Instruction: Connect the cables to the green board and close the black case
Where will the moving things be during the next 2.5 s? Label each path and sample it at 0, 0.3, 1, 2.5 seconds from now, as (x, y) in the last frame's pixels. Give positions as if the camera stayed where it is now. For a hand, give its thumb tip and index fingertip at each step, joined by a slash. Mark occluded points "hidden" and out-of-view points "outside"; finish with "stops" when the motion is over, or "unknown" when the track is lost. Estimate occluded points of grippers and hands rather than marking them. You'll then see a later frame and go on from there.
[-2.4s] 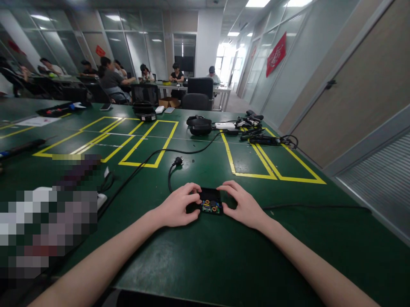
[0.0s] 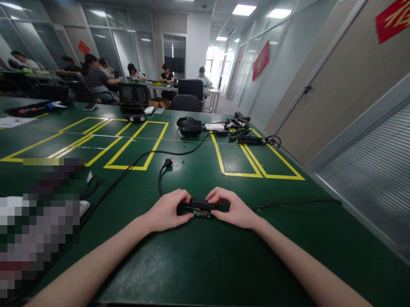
short black cord with plug: (160, 176) (160, 176) (156, 181) (153, 180)
left hand: (189, 214)/(187, 206) (190, 218)/(196, 208) (199, 216)/(194, 213) (201, 217)/(197, 210)
right hand: (212, 212)/(212, 208) (211, 221)/(208, 215) (203, 218)/(201, 209) (206, 217)/(204, 209)

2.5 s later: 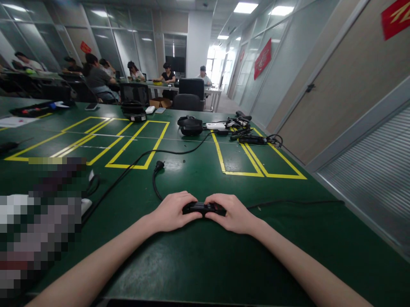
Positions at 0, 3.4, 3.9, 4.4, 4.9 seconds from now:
green circuit board: hidden hidden (294, 173) (270, 175) (206, 215)
black case base: (202, 212) hidden (280, 177) (261, 177) (205, 225)
short black cord with plug: (154, 179) hidden (259, 151) (255, 152) (192, 170)
long black cable: (296, 202) hidden (353, 217) (342, 211) (296, 204)
left hand: (202, 216)/(198, 209) (197, 216)/(193, 220) (197, 221)/(192, 222) (197, 221)/(193, 221) (201, 230)/(197, 217)

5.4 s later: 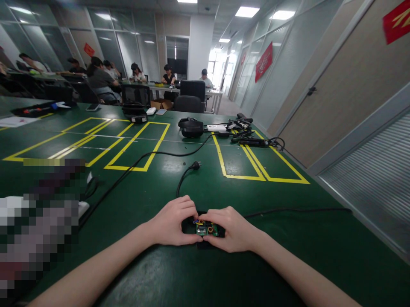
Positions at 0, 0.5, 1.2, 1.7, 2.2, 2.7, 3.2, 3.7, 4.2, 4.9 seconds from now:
green circuit board: (206, 229) (204, 221) (203, 217) (204, 215) (202, 210) (203, 228) (200, 217) stops
black case base: (206, 242) (202, 231) (202, 231) (202, 231) (202, 231) (202, 231) (200, 223) stops
short black cord with plug: (183, 176) (180, 174) (178, 175) (164, 179) (162, 177) (165, 179) (162, 178) stops
left hand: (203, 240)/(196, 225) (199, 243)/(204, 206) (194, 226)/(199, 212) (192, 214)/(197, 211) (190, 209)/(189, 209) (184, 223)/(184, 226) (183, 215)/(183, 216) (183, 214)/(181, 218) (185, 215)/(180, 219) (188, 208)/(193, 203)
right hand: (205, 237)/(198, 225) (202, 234)/(195, 211) (203, 225)/(202, 213) (202, 222)/(198, 210) (216, 209)/(219, 211) (214, 223)/(222, 232) (214, 213)/(212, 218) (214, 215)/(213, 214) (213, 216)/(217, 223) (210, 210)/(209, 211)

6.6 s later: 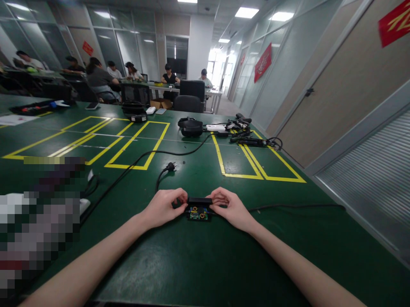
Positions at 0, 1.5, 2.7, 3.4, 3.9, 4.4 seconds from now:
black case lid: (200, 201) (200, 214) (202, 209) (199, 210) (199, 210) (229, 181)
black case base: (199, 219) (200, 222) (202, 215) (199, 216) (198, 216) (228, 187)
short black cord with plug: (160, 177) (159, 178) (158, 178) (156, 180) (156, 180) (186, 167)
long black cable: (297, 206) (298, 207) (296, 207) (296, 205) (296, 205) (310, 207)
left hand: (184, 205)/(185, 204) (190, 224)/(193, 211) (197, 215)/(201, 207) (202, 223)/(195, 212) (202, 221)/(201, 212) (198, 212)/(205, 196)
right hand: (207, 208)/(209, 201) (208, 231)/(210, 218) (205, 214)/(202, 207) (204, 218)/(202, 211) (204, 216)/(200, 210) (229, 190)/(224, 174)

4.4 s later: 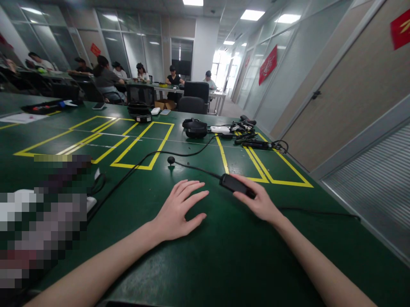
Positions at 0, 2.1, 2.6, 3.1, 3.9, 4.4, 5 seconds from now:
green circuit board: hidden (284, 180) (277, 180) (268, 181) (205, 230) (205, 217) (205, 215)
black case lid: (234, 183) (290, 177) hidden hidden hidden (203, 202) (204, 200)
black case base: (233, 189) (286, 185) (272, 183) (258, 180) (206, 241) (203, 222) (203, 222)
short black cord with plug: (191, 168) (270, 158) (268, 160) (266, 161) (163, 185) (161, 180) (161, 179)
long black cable: (318, 212) (363, 231) (355, 227) (346, 222) (307, 218) (306, 215) (305, 215)
left hand: (203, 214)/(209, 197) (201, 223)/(186, 229) (201, 224)/(187, 230) (200, 224)/(186, 230) (206, 251)/(200, 224) (203, 244)/(204, 210) (197, 217)/(202, 211)
right hand: (234, 192)/(229, 176) (295, 177)/(296, 179) unknown

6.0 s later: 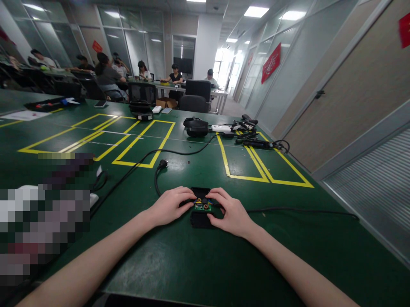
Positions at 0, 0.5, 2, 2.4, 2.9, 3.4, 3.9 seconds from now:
left hand: (192, 204)/(198, 202) (191, 202)/(197, 201) (188, 207)/(184, 211) (189, 208)/(187, 210) (189, 206)/(186, 212) (189, 194)/(188, 198) (190, 195)/(190, 198)
right hand: (210, 214)/(205, 199) (219, 203)/(220, 203) (216, 204)/(215, 210) (216, 206)/(214, 210) (216, 210)/(215, 216) (214, 205)/(217, 214) (212, 198)/(210, 194)

